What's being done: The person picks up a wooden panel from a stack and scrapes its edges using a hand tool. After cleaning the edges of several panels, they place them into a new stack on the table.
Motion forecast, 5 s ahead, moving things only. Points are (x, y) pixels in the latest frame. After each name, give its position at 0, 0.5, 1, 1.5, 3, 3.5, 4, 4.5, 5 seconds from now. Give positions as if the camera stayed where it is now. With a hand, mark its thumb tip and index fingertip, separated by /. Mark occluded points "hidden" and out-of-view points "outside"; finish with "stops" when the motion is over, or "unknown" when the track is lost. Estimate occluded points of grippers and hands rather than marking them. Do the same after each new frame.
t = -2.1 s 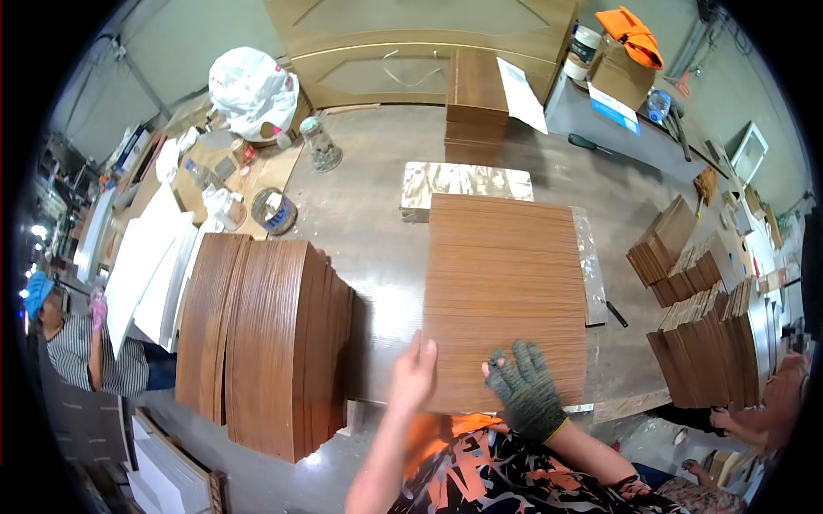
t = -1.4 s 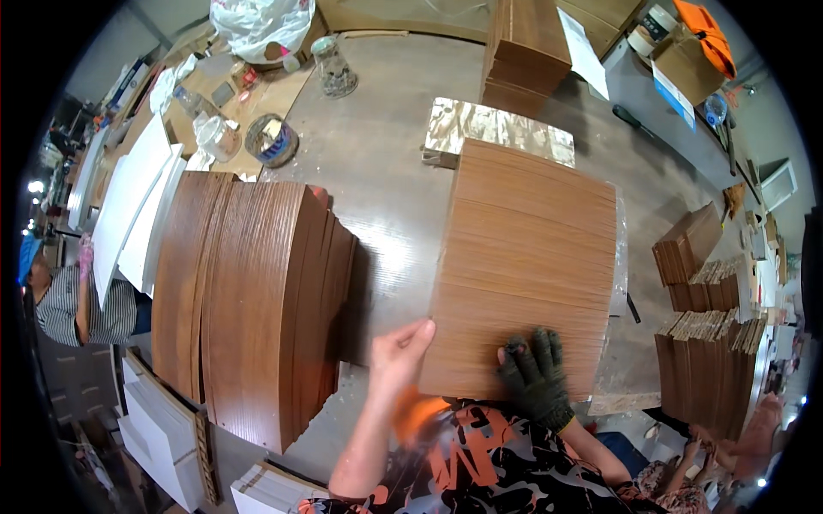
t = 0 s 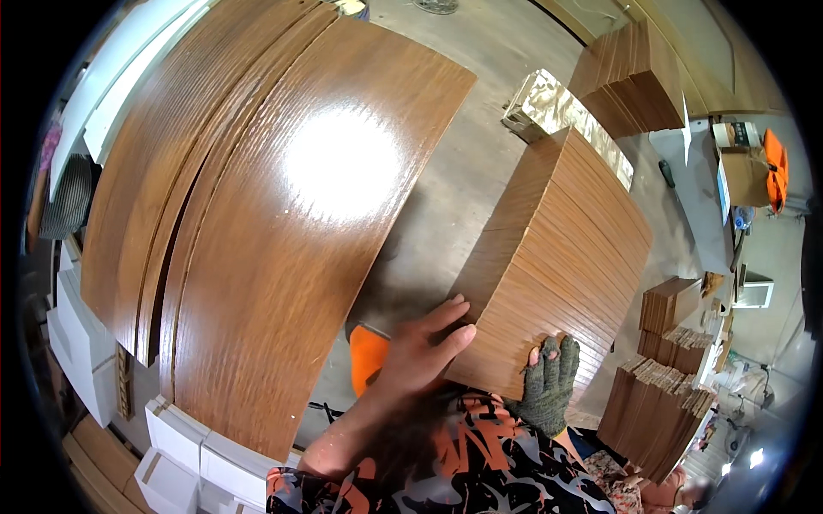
thin dark metal scraper blade: (614, 341) (614, 341) (614, 341) (614, 341) (590, 141) (568, 127) (519, 262) (492, 330) (541, 144)
left hand: (468, 331)/(464, 306) (461, 331)/(455, 308) (425, 345)/(407, 317) (443, 374)/(442, 375) (474, 380)/(477, 380) (463, 386)/(459, 396) (469, 388)/(461, 394) (469, 383)/(465, 376) (469, 387)/(461, 377)
right hand: (502, 387)/(535, 348) (490, 393)/(528, 351) (493, 393)/(522, 349) (486, 396)/(517, 348) (605, 161)/(605, 144) (587, 146)/(583, 133) (551, 265)/(534, 242) (542, 286)/(526, 263) (563, 185)/(536, 153)

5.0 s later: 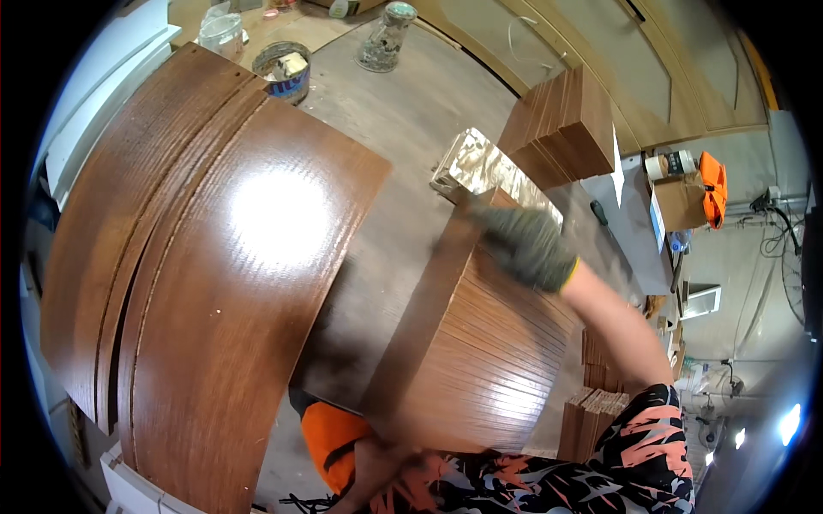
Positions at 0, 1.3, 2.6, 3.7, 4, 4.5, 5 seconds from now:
thin dark metal scraper blade: (473, 206) (465, 207) hidden hidden hidden (487, 211) (509, 190)
left hand: (416, 442)/(407, 433) (418, 447)/(408, 441) (429, 439)/(429, 429) (422, 445)/(426, 440) (421, 443)/(423, 443) (423, 445)/(424, 440) (424, 445)/(416, 434)
right hand: (494, 247)/(468, 217) (467, 285)/(451, 253) (441, 438)/(424, 410) (434, 403)/(431, 393) (482, 297)/(483, 286) (514, 238)/(502, 215) (530, 211)/(522, 193)

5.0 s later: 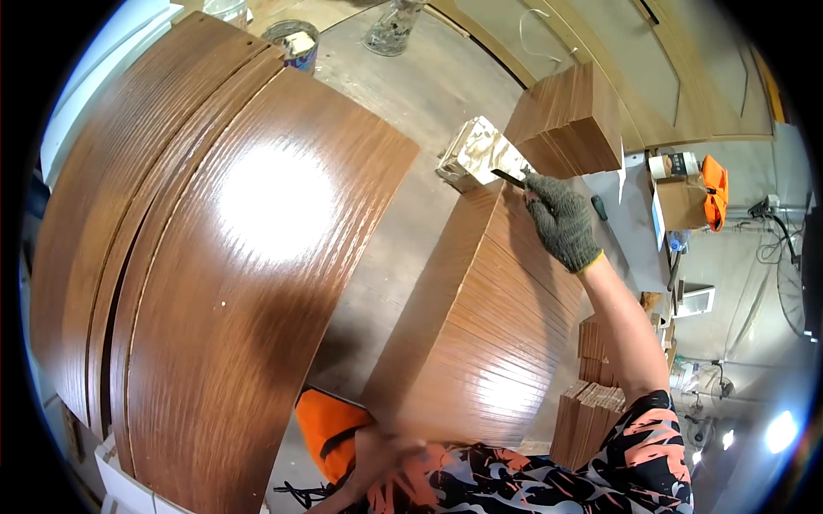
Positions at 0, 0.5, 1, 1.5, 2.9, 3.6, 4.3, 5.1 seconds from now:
thin dark metal scraper blade: (511, 179) (506, 172) (501, 167) hidden hidden hidden hidden (484, 211)
right hand: (531, 200)/(523, 181) (482, 285)/(476, 271) (523, 183)/(516, 164) (462, 284)/(443, 269) (446, 420)/(430, 397) (435, 460)/(412, 434) (469, 328)/(466, 307) (494, 241)/(491, 228)

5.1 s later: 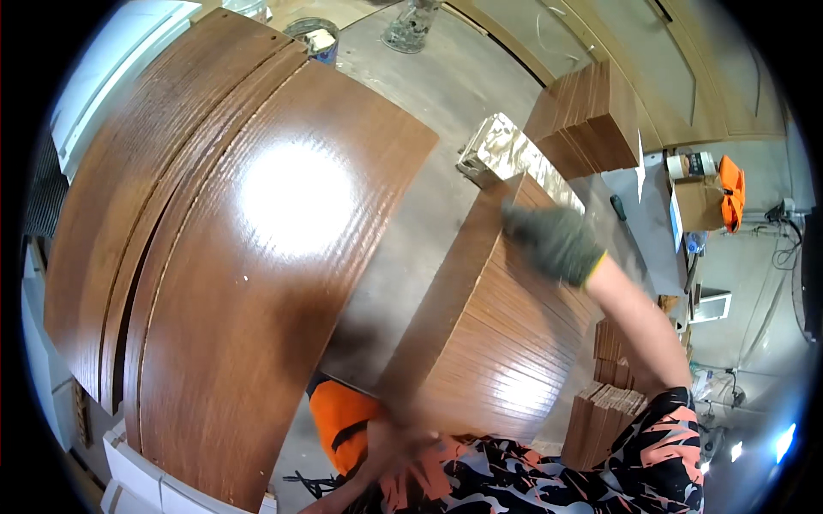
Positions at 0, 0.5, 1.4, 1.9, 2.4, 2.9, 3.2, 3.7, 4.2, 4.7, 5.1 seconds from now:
thin dark metal scraper blade: (504, 206) (521, 157) (456, 306) hidden hidden hidden hidden (558, 312) (562, 342) stops
left hand: (435, 425)/(420, 414) (430, 426)/(418, 420) (436, 430)/(425, 425) (439, 434)/(430, 429) (441, 430)/(434, 421) (439, 426)/(440, 413) (438, 429)/(437, 413) (436, 422)/(427, 410) (424, 422)/(424, 414) (433, 431)/(432, 424) (422, 425)/(417, 419)
right hand: (514, 236)/(511, 223) (547, 171)/(534, 158) (503, 266)/(486, 253) (477, 356)/(455, 341) (474, 419)/(450, 401) (472, 427)/(467, 404) (440, 455)/(437, 431) (557, 345)/(565, 321) (425, 441)/(403, 418) (455, 307)/(451, 265) (449, 428)/(458, 388)

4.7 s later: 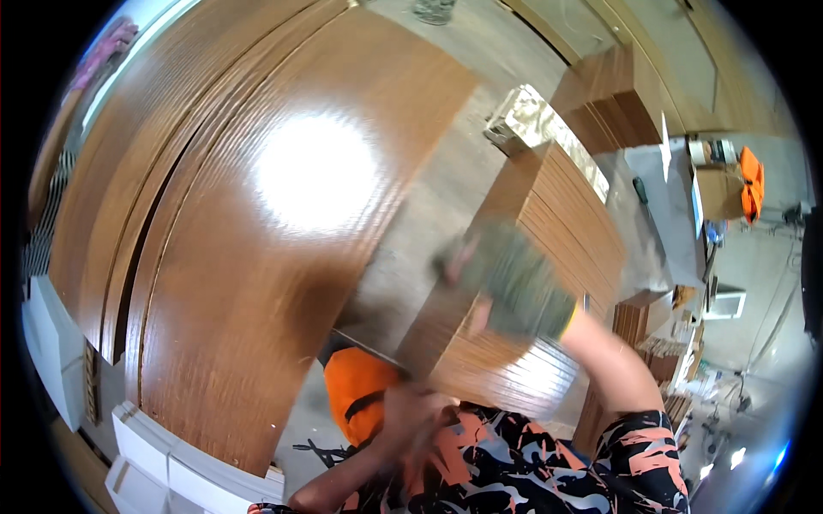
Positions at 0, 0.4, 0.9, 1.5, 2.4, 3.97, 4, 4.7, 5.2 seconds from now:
left hand: (453, 403)/(451, 395) (440, 396)/(435, 390) (411, 338)/(393, 302) (495, 257)/(488, 240) (539, 206)/(527, 168) (479, 333)/(479, 272) (479, 333)/(479, 272) (447, 410)/(442, 336) (452, 389)/(437, 351)
right hand: (484, 269)/(481, 226) (469, 399)/(482, 356) (473, 384)/(490, 347) (494, 372)/(497, 354) (485, 385)/(495, 360) (492, 376)/(499, 370) (494, 376)/(500, 368) (493, 376)/(507, 356) (465, 398)/(513, 341)

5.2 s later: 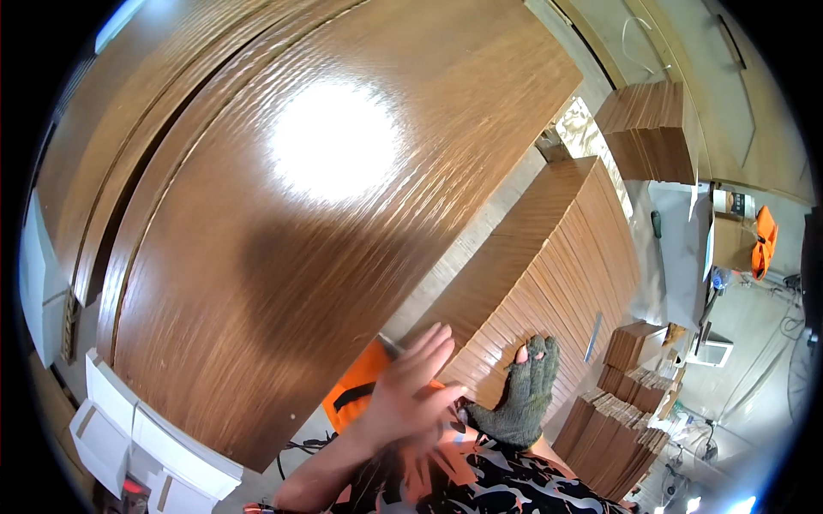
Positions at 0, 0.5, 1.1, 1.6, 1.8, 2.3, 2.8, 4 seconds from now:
thin dark metal scraper blade: (593, 335) (593, 335) (593, 335) (588, 323) (580, 321) (535, 341) (460, 363) (438, 373)
left hand: (458, 385)/(451, 343) (462, 343)/(459, 322) (440, 374)/(429, 306) (449, 375)/(439, 308) (451, 378)/(434, 310) (451, 378)/(443, 313) (453, 378)/(444, 313) (445, 374)/(444, 319)
right hand: (465, 395)/(530, 345) (471, 391)/(527, 347) (466, 387)/(520, 343) (579, 333)/(593, 335) (578, 331)/(589, 332) (539, 355)/(545, 341) (474, 383)/(477, 370) (474, 388)/(467, 374)

